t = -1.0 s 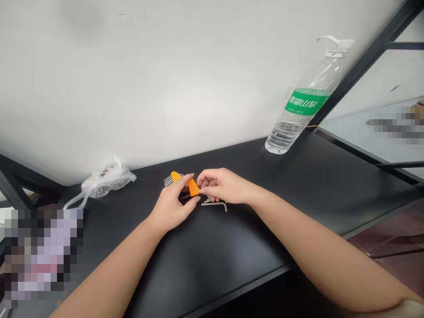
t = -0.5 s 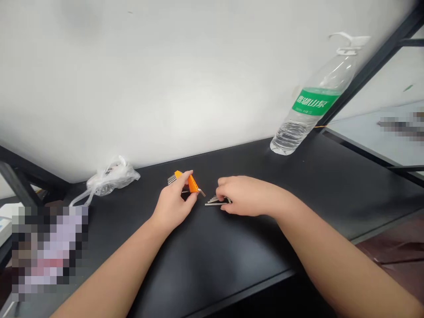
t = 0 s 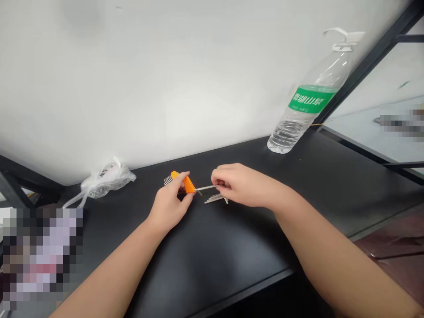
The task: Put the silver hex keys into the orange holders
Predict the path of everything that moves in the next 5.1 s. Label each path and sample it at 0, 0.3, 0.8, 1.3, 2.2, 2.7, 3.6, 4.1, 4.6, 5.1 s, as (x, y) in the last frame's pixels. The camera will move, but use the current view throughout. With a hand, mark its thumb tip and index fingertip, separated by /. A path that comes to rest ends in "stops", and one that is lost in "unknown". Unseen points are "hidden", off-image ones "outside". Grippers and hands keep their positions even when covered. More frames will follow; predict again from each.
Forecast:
orange hex key holder: (189, 185) (191, 187) (189, 188) (192, 190) (191, 189) (189, 188) (194, 193) (190, 188) (192, 189) (194, 192)
large silver hex key: (208, 187) (205, 186) (202, 185) (200, 191) hidden hidden hidden hidden hidden hidden
medium silver hex key: (215, 200) (215, 200) (215, 200) (214, 201) (211, 202) (209, 186) (200, 191) hidden hidden hidden
medium silver hex key: hidden hidden hidden hidden hidden (212, 203) (212, 205) (211, 206) (204, 186) (201, 189)
left hand: (192, 193)/(191, 174) (194, 194)/(192, 176) (192, 194)/(191, 177) (195, 197)/(193, 180) (196, 196)/(193, 179) (194, 195)/(192, 178) (194, 198)/(198, 184) (194, 196)/(192, 177) (195, 196)/(194, 178) (196, 198)/(196, 180)
right hand: (222, 187)/(223, 190) (215, 184)/(216, 190) (215, 182)/(213, 189) (211, 194)/(205, 198) (223, 201)/(223, 204) (220, 191)/(222, 195) (206, 197)/(199, 196) (225, 207)/(225, 209) (215, 190)/(216, 192) (212, 191)/(211, 195)

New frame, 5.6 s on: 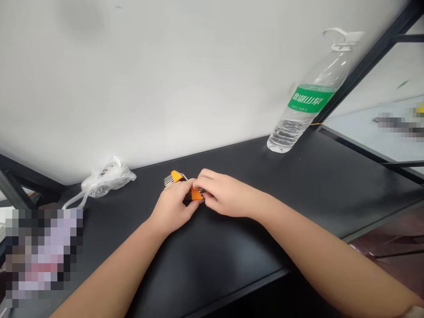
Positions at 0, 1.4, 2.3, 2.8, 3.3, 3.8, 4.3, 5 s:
thin silver hex key: hidden hidden hidden (216, 196) (203, 186) (200, 189) stops
left hand: (196, 199)/(201, 188) (198, 198)/(196, 181) (202, 201)/(202, 187) (200, 201)/(198, 183) (200, 201)/(198, 182) (201, 203)/(202, 188) (199, 202)/(201, 189) (199, 200)/(199, 185)
right hand: (208, 195)/(202, 198) (213, 187)/(214, 192) (207, 187)/(204, 194) (226, 196)/(227, 199) (215, 188)/(214, 192) (208, 189)/(207, 196) (205, 192)/(200, 193) (203, 193)/(202, 187)

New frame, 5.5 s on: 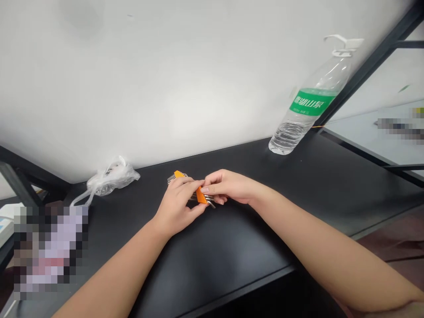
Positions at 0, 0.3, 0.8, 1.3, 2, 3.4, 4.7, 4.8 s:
orange hex key holder: (201, 196) (199, 192) (199, 192) (200, 192) (200, 195) (205, 214) (186, 183) (180, 182)
orange hex key holder: (179, 174) (179, 174) (179, 174) (179, 174) (179, 174) (179, 174) (208, 182) (204, 185)
tiny silver hex key: hidden (217, 193) (205, 185) (205, 185) (203, 188) hidden hidden hidden
left hand: (203, 201)/(206, 186) (201, 200)/(201, 180) (200, 200)/(200, 184) (201, 200)/(200, 185) (204, 203)/(203, 190) (212, 226)/(204, 214) (190, 189)/(185, 175) (183, 186)/(178, 172)
right hand: (202, 192)/(208, 197) (223, 193)/(223, 192) (216, 188)/(216, 190) (215, 188)/(216, 193) (210, 188)/(206, 194) (201, 191)/(187, 183) (217, 183)/(213, 182) (215, 187)/(214, 186)

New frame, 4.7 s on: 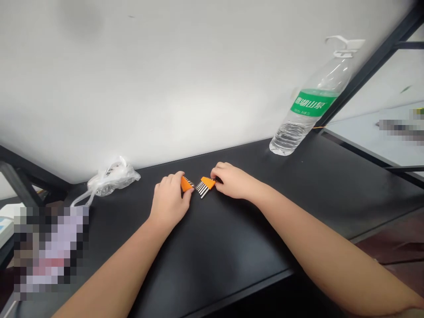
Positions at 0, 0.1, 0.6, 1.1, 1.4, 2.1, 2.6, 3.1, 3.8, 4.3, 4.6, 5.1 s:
orange hex key holder: (186, 184) (180, 183) (175, 177) stops
orange hex key holder: (208, 183) (205, 185) (198, 190) (197, 192) (198, 192) (199, 192) (198, 191) (200, 192) (192, 186) stops
large silver hex key: hidden hidden hidden hidden hidden hidden hidden hidden (215, 183) (210, 184) (201, 203) (201, 203)
left hand: (190, 189)/(185, 176) (183, 186)/(178, 172) (202, 198)/(199, 185) (199, 199)/(204, 180) (197, 198)/(205, 184) (199, 198)/(204, 185) (199, 197)/(202, 182) (199, 196)/(201, 187) (194, 192)/(192, 177) stops
right hand: (218, 184)/(213, 182) (216, 187)/(214, 186) (208, 196)/(210, 193) (201, 198)/(201, 193) (196, 192)/(204, 194) (197, 181)/(206, 190) (197, 182)/(206, 194) (196, 178)/(207, 189) (210, 166)/(218, 175) (207, 172)/(216, 181) (206, 177)/(218, 185) (214, 168)/(224, 176)

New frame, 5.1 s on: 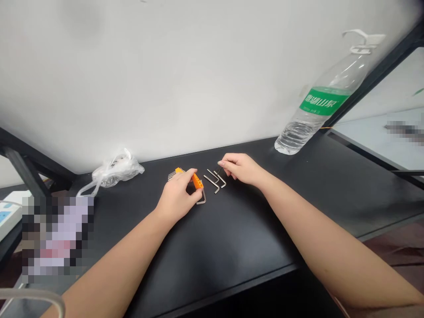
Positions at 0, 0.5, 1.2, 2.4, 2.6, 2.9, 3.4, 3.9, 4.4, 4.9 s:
small silver hex key: hidden (224, 170) (226, 177) (226, 177) (226, 177) (226, 177) (226, 177) (226, 177) (225, 180) (223, 172)
right hand: (219, 163)/(228, 172) (228, 164)/(232, 168) (237, 169)/(238, 175) (236, 173)/(233, 175) (234, 171)/(231, 174) (235, 174)/(233, 175) (237, 176)/(235, 176) (233, 174)/(231, 177) (231, 178)/(227, 182) (229, 173)/(228, 175)

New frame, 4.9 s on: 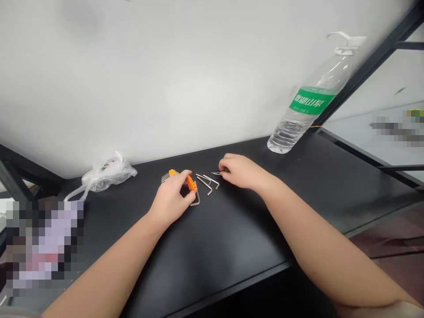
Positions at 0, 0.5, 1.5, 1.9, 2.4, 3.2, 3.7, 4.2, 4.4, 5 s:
orange hex key holder: (191, 184) (193, 184) (195, 190) (197, 192) (197, 192) (196, 192) (185, 180) (188, 181) (189, 182) (195, 190)
large silver hex key: (197, 199) (197, 199) hidden hidden hidden (202, 205) (200, 199) (203, 185) (207, 188) (207, 188)
large silver hex key: (205, 183) (205, 183) (205, 183) (205, 193) (205, 192) (203, 201) (200, 196) (205, 185) (211, 188) (211, 188)
medium silver hex key: (211, 179) (211, 179) (211, 179) (210, 182) (208, 185) (204, 197) (202, 194) (207, 185) (215, 188) (215, 188)
medium silver hex key: (204, 178) (206, 180) (216, 174) hidden hidden (217, 173) (217, 173) hidden hidden hidden
left hand: (194, 190)/(193, 175) (194, 190)/(194, 174) (196, 198)/(199, 182) (197, 201)/(204, 186) (197, 201)/(204, 185) (198, 202)/(207, 185) (190, 188)/(190, 172) (191, 190)/(193, 175) (191, 192)/(194, 176) (196, 198)/(203, 182)
right hand: (223, 174)/(222, 176) (214, 183)/(215, 183) (225, 179)/(224, 183) (209, 188)/(209, 191) (213, 186)/(212, 189) (210, 190)/(207, 191) (206, 197)/(208, 199) (209, 188)/(211, 190) (223, 172)/(222, 176) (228, 178)/(227, 179)

